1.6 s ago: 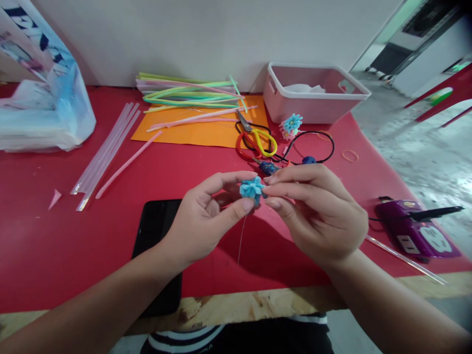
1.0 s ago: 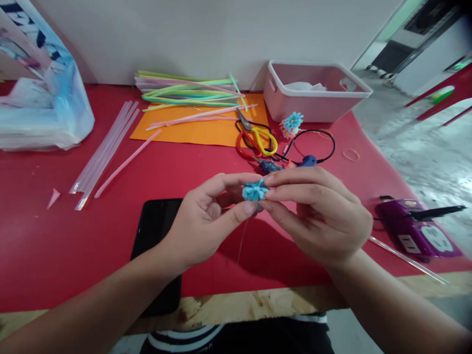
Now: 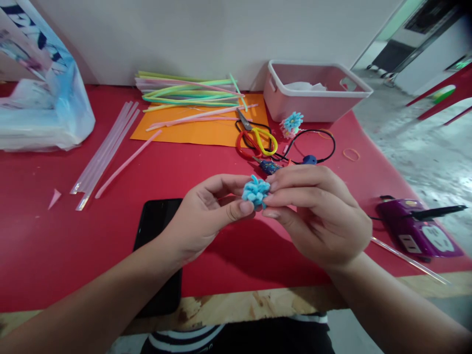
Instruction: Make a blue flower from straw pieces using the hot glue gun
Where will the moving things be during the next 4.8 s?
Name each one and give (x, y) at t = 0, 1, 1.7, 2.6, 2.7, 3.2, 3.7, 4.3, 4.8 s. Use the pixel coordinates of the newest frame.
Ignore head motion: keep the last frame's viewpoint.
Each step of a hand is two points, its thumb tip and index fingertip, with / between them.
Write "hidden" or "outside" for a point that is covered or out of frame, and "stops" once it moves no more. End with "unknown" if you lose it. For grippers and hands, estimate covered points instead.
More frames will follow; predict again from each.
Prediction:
blue straw flower on a wire stem: (256, 192) (257, 202) (261, 198) (255, 192) (254, 192) (253, 195) (252, 198) (256, 202) (255, 206)
left hand: (260, 207)/(251, 184) (264, 225)/(246, 199) (260, 210)/(262, 187) (246, 187)/(253, 178) (245, 184)/(252, 177) (245, 185)/(250, 180) (247, 189)/(254, 182) (250, 194)/(258, 184) (254, 199)/(262, 188)
right hand: (263, 208)/(265, 204) (260, 219)/(265, 209) (259, 222)/(273, 207) (266, 194)/(268, 191) (269, 192)/(267, 189) (264, 190)/(268, 190) (260, 191)/(258, 191) (267, 190)/(259, 199) (257, 197)/(262, 202)

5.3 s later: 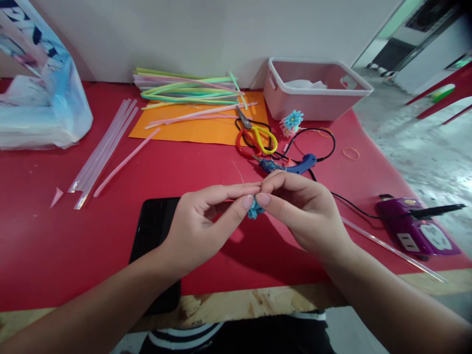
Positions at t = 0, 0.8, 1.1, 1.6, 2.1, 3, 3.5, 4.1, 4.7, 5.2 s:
blue straw flower on a wire stem: (255, 207) (257, 188) (257, 191) (256, 196) (261, 200) (257, 196) (256, 197) (258, 200) (261, 200) (255, 201)
left hand: (255, 202)/(261, 189) (256, 210)/(249, 169) (255, 207)/(254, 173) (260, 201)/(259, 183) (264, 214)/(266, 187) (258, 207)/(256, 185) (263, 217)/(257, 187) (262, 215)/(258, 190) (264, 218)/(264, 192) (251, 213)/(255, 186)
right hand: (254, 197)/(263, 201) (269, 192)/(272, 188) (279, 203)/(284, 185) (268, 203)/(262, 191) (265, 209)/(270, 196) (271, 209)/(263, 188) (263, 213)/(265, 205) (264, 217)/(263, 211) (266, 220)/(271, 200) (268, 204)/(269, 197)

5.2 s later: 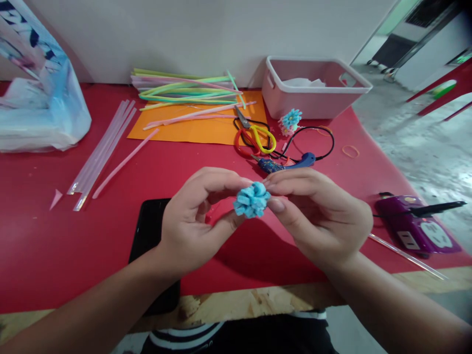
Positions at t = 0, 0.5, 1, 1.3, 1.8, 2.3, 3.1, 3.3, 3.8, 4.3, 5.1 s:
blue straw flower on a wire stem: (252, 201) (252, 205) (253, 207) (250, 187) (250, 192) (251, 192) (250, 193) (255, 197) (256, 196) (250, 190) (210, 154)
blue hot glue gun: (286, 167) (286, 167) (286, 167) (286, 167) (286, 167) (286, 167) (286, 167) (286, 167) (286, 167) (286, 167) (286, 178)
left hand: (249, 213)/(252, 186) (247, 213)/(253, 198) (250, 212)/(257, 203) (247, 202)/(236, 158) (243, 205)/(245, 174) (242, 203)/(255, 180) (238, 201)/(252, 177) (243, 203)/(263, 175) (250, 214)/(267, 175) (245, 195)/(245, 165) (215, 161)/(210, 149)
right hand: (265, 204)/(266, 197) (266, 206)/(263, 202) (266, 206)/(256, 206) (274, 197)/(271, 186) (263, 205)/(261, 190) (265, 197)/(261, 190) (263, 200)/(256, 198) (268, 197)/(267, 182) (268, 195)/(268, 189) (274, 187)/(266, 179) (308, 174)/(283, 168)

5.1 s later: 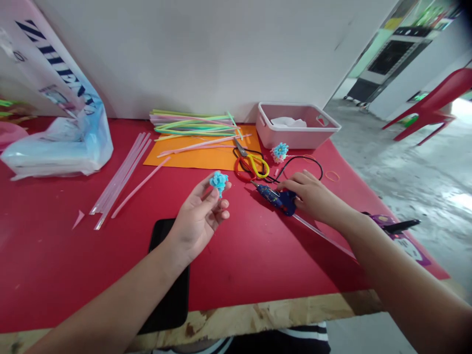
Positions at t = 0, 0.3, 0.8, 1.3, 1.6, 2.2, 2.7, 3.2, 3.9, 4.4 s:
blue straw flower on a wire stem: (219, 182) (214, 181) (213, 183) (213, 182) (214, 182) (233, 204) (234, 203) (235, 206) (234, 210) (233, 212)
blue hot glue gun: (280, 200) (288, 192) (281, 195) (282, 199) (337, 154) (300, 228) (300, 229) (304, 231) (304, 230) (295, 236)
left hand: (223, 188)/(218, 178) (219, 186)/(214, 179) (216, 186)/(212, 183) (219, 186)/(214, 181) (221, 192)/(206, 175) (235, 211)/(234, 195) (236, 211)/(236, 194) (236, 213)/(238, 197) (240, 215)/(236, 198) (241, 217)/(234, 203)
right hand: (298, 196)/(277, 191) (297, 194)/(283, 182) (288, 201)/(277, 190) (298, 202)/(281, 192) (310, 170)/(302, 174) (278, 233)/(273, 220) (281, 231)/(277, 221) (282, 233)/(278, 220) (281, 235)/(279, 219) (278, 233)/(271, 221)

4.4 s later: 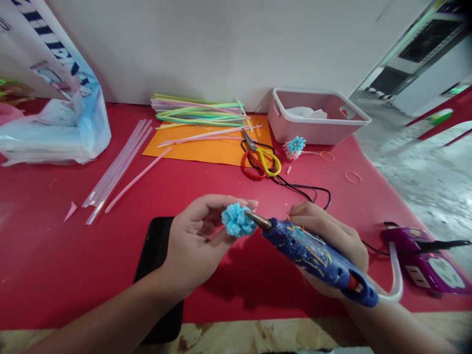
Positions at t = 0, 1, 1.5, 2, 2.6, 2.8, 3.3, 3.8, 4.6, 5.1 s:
blue straw flower on a wire stem: (238, 220) (238, 222) (236, 221) (247, 204) (248, 206) (247, 203) (217, 177) (203, 168) (198, 163) (207, 171)
blue hot glue gun: (317, 258) (322, 266) (316, 257) (332, 243) (327, 250) (327, 251) (353, 162) (299, 181) (298, 211) (298, 211)
left hand: (248, 226)/(240, 210) (254, 231)/(233, 212) (251, 229)/(232, 214) (252, 218)/(248, 216) (243, 220)/(249, 224) (242, 220)/(242, 228) (223, 186)/(217, 189) (209, 176)/(205, 187) (210, 171)/(203, 175) (218, 186)/(208, 178)
right hand: (291, 246)/(284, 233) (298, 246)/(286, 235) (294, 248)/(286, 231) (293, 243)/(295, 232) (295, 249)/(295, 238) (297, 248)/(294, 241) (310, 193)/(306, 194) (310, 225)/(292, 203) (331, 204)/(323, 200) (230, 203)/(221, 201)

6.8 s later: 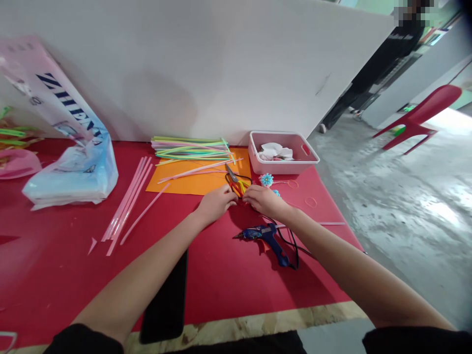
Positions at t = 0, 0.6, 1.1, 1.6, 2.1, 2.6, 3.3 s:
left hand: (234, 203)/(236, 202) (238, 193)/(241, 194) (236, 192)/(237, 193) (234, 187)/(236, 189) (235, 190)/(238, 191) (237, 190)/(239, 192) (238, 187)/(238, 188)
right hand: (241, 202)/(239, 201) (242, 193)/(244, 197) (244, 189)/(243, 191) (242, 186)/(243, 191) (236, 189)/(236, 180) (243, 191)/(242, 195) (245, 186)/(241, 191)

